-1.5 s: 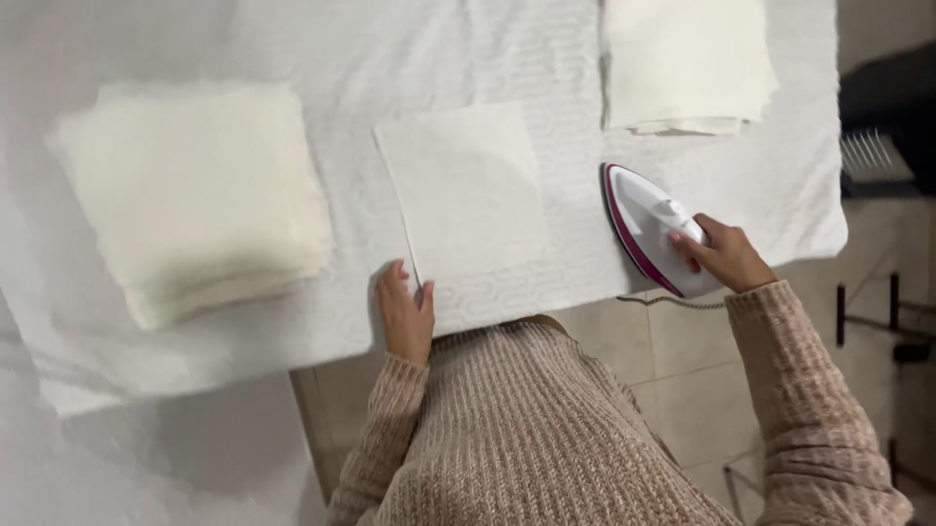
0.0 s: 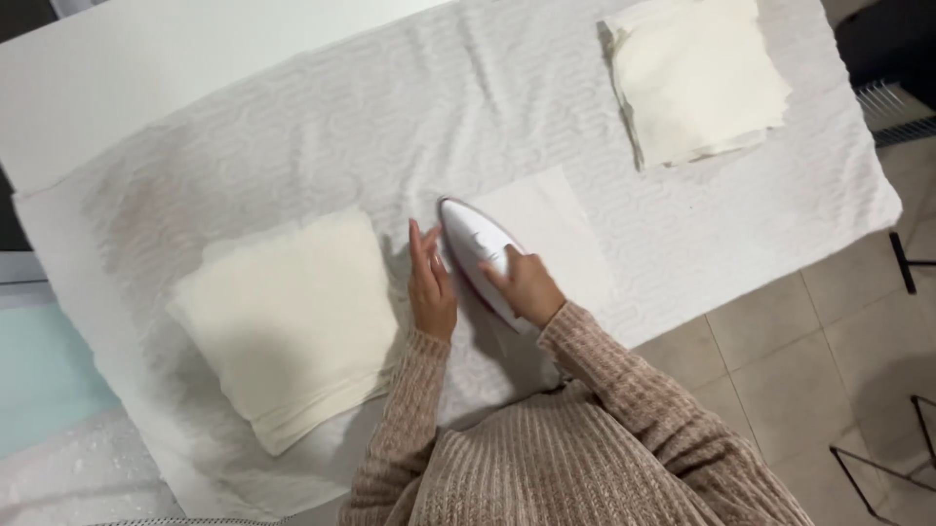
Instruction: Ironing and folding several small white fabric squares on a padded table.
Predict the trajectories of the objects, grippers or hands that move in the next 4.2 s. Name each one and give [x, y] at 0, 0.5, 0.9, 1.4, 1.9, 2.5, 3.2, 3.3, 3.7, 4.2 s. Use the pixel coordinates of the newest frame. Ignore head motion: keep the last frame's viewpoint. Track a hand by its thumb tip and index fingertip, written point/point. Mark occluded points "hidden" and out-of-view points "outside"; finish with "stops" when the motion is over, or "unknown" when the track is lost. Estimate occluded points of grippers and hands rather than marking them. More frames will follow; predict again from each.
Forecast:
white and magenta iron: [487, 259] [535, 230] [525, 251] [477, 247] [567, 255] [565, 250] [590, 288] [626, 285] [727, 262] [762, 273]
left hand: [437, 254]/[418, 221] [464, 243]/[444, 209] [449, 245]/[422, 214] [431, 265]/[396, 241] [466, 263]/[446, 232] [455, 263]/[432, 231] [516, 291]/[505, 255] [534, 298]/[521, 261] [514, 357]/[522, 340] [520, 349]/[520, 347]
right hand: [483, 262]/[506, 265] [529, 231]/[543, 247] [516, 251]/[536, 252] [475, 255]/[494, 262] [554, 263]/[571, 275] [554, 257]/[572, 269] [572, 297]/[595, 300] [604, 291]/[623, 302] [720, 266]/[746, 261] [555, 353]/[554, 334]

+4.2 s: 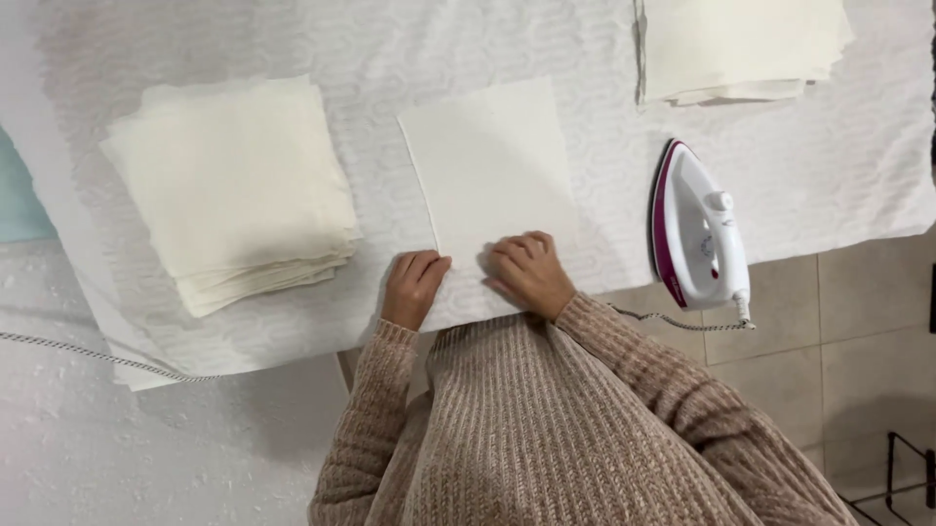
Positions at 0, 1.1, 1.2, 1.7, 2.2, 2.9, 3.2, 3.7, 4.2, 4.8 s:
white fabric square: [491, 167] [497, 183] [503, 181] [499, 177] [499, 177] [497, 175] [509, 174] [512, 173] [512, 174] [498, 178]
left hand: [445, 261]/[446, 258] [429, 150]/[423, 152] [428, 141]/[423, 142] [434, 198]/[420, 185] [457, 280]/[452, 260] [449, 268]/[446, 266] [456, 264]/[452, 262] [456, 265]/[453, 261] [457, 267]/[450, 266] [445, 265]/[435, 261]
right hand: [481, 273]/[485, 254] [437, 273]/[440, 271] [436, 270]/[440, 269] [569, 255]/[563, 246] [580, 251]/[577, 248] [579, 254]/[585, 244] [464, 276]/[468, 256] [464, 266]/[466, 258] [468, 268]/[471, 254] [720, 237]/[730, 236]

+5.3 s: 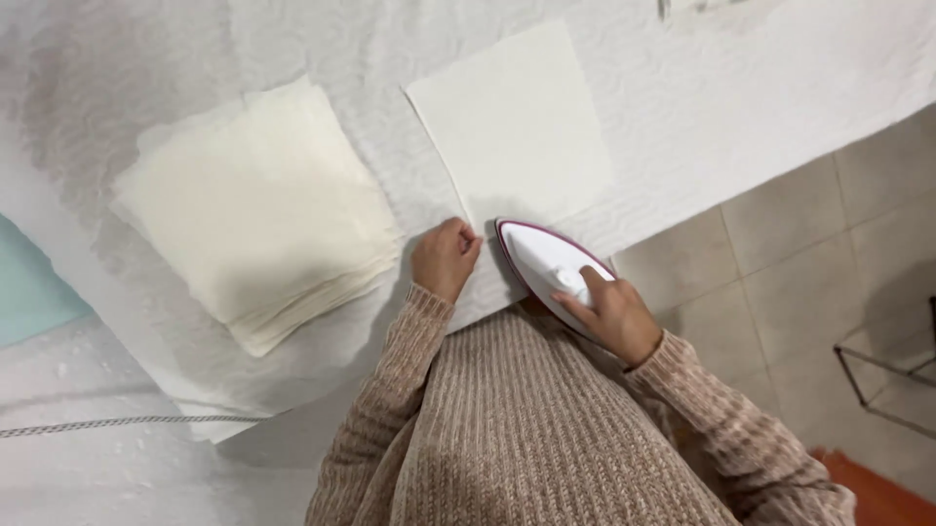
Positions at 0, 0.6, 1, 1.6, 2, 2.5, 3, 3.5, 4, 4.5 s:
white and magenta iron: [557, 275] [533, 291] [527, 284] [553, 286] [600, 290] [759, 158] [794, 151] stops
left hand: [478, 238]/[467, 238] [471, 240]/[461, 242] [464, 237]/[460, 234] [466, 255]/[476, 255] [469, 257]/[487, 244] [499, 270]/[491, 240] [520, 273]/[509, 244] [557, 272]/[542, 240] [570, 266]/[548, 229] [577, 257]/[558, 219]
right hand: [556, 292]/[579, 278] [524, 308]/[548, 307] [521, 306]/[543, 302] [543, 306]/[567, 307] [594, 294]/[620, 292] [774, 177]/[789, 141] [540, 239]/[539, 225] [539, 235]/[541, 223] [565, 223]/[568, 216] [589, 208]/[594, 200]

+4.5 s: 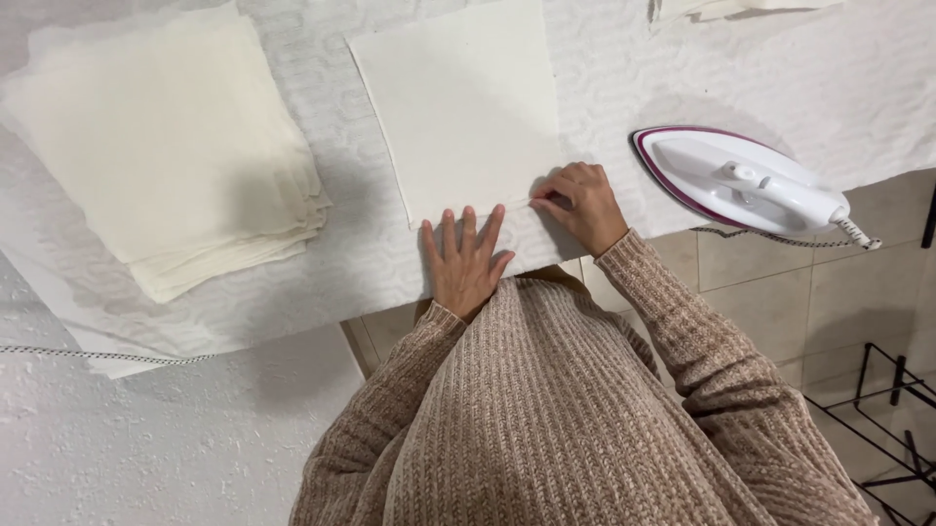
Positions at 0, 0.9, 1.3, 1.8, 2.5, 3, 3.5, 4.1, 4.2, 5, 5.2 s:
white and magenta iron: [733, 180] [733, 180] [733, 180] [705, 175] [638, 208] [591, 215] [533, 229] [533, 216] [534, 223] [565, 214] [625, 198]
left hand: [513, 251]/[499, 209] [535, 247]/[527, 205] [548, 243]/[537, 197] [555, 244]/[541, 197] [543, 236]/[534, 196] [487, 260]/[462, 220] [463, 264]/[435, 229] [459, 262]/[428, 230] [455, 262]/[423, 230] [462, 261]/[443, 228] [464, 254]/[445, 222]
right hand: [532, 203]/[538, 196] [543, 206]/[548, 192] [545, 196]/[556, 189] [713, 189]/[746, 149] [633, 232]/[664, 213] [587, 243]/[615, 221] [525, 255]/[553, 235] [524, 248]/[553, 225] [521, 253]/[549, 231] [550, 233]/[583, 218] [615, 210]/[650, 201]

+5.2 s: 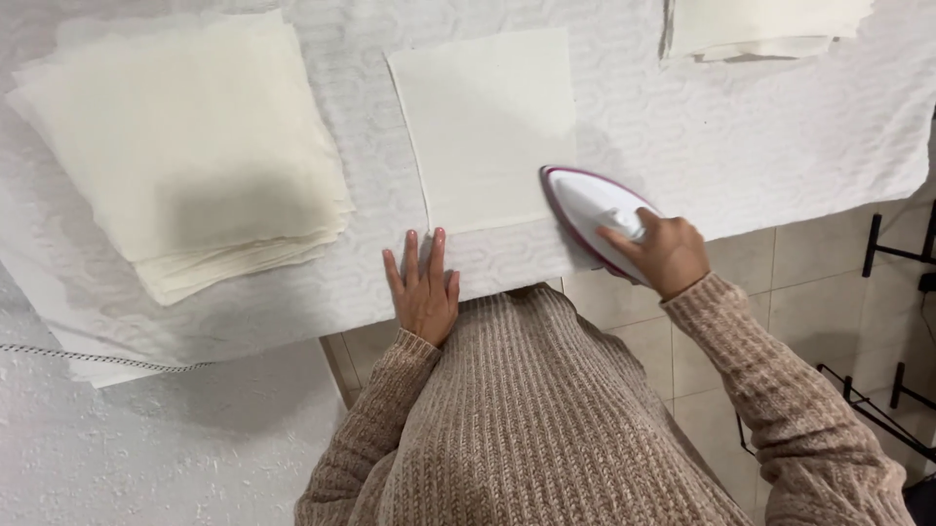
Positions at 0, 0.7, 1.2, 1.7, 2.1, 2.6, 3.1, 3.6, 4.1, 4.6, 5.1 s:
white and magenta iron: [611, 221] [723, 204] stops
white fabric square: [488, 129] [476, 129] [535, 153] [628, 245] [552, 205] [497, 155] [486, 148] [470, 131] [470, 131] [470, 140] [462, 139]
left hand: [456, 268]/[439, 234] [441, 221]/[407, 195] [518, 218]/[521, 105] [579, 250]/[579, 223] [470, 159]/[469, 145] [424, 108]/[409, 88] [397, 74]/[393, 76] [449, 141]/[438, 130] [438, 232]/[437, 226] [517, 234]/[521, 216] [558, 210]/[550, 209]
right hand: [603, 231]/[636, 225] [532, 252]/[513, 245] [529, 221]/[530, 208] [643, 281]/[643, 259] [625, 129]/[627, 96] [541, 68]/[538, 37] [539, 39]/[542, 27] [560, 150]/[557, 153] [570, 201]/[564, 199] [566, 209]/[569, 205] [563, 213]/[568, 204]

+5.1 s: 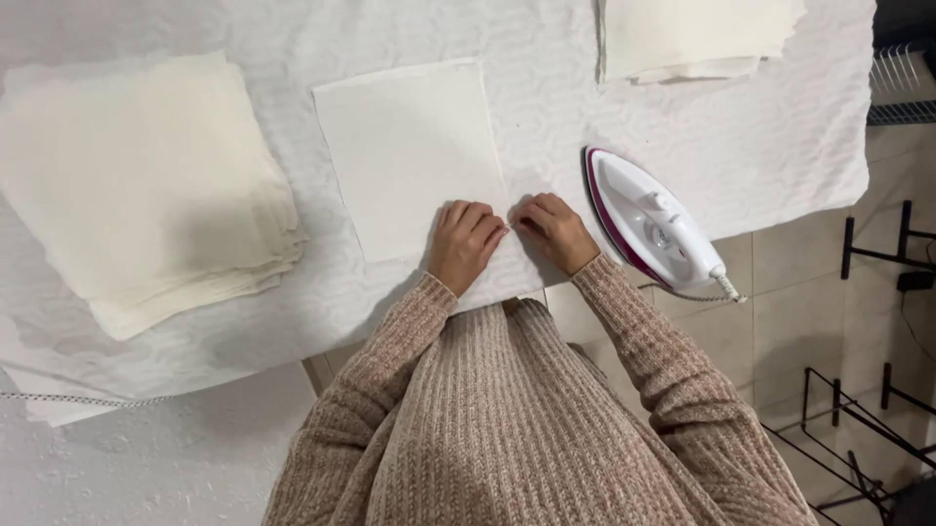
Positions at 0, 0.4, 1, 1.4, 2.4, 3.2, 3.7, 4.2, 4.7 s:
white and magenta iron: [649, 219] [649, 219] [643, 215] [597, 238] [554, 239] [546, 237] [551, 236] [529, 242] [491, 246]
white fabric square: [412, 156] [410, 159] [412, 160] [413, 160] [410, 160] [424, 150] [432, 147] stops
left hand: [506, 224]/[498, 223] [501, 221]/[492, 222] [503, 224]/[493, 221] [502, 221]/[493, 220] [455, 232]/[443, 235] [395, 253]/[387, 244] [390, 245]/[387, 244] [389, 242]/[376, 249] [391, 245]/[377, 251]
right hand: [512, 227]/[516, 218] [514, 225]/[518, 214] [636, 225]/[664, 224] [594, 261]/[615, 243] [549, 264]/[576, 246] [541, 261]/[568, 243] [545, 261]/[573, 244] [524, 268]/[552, 251] [482, 272]/[512, 256]

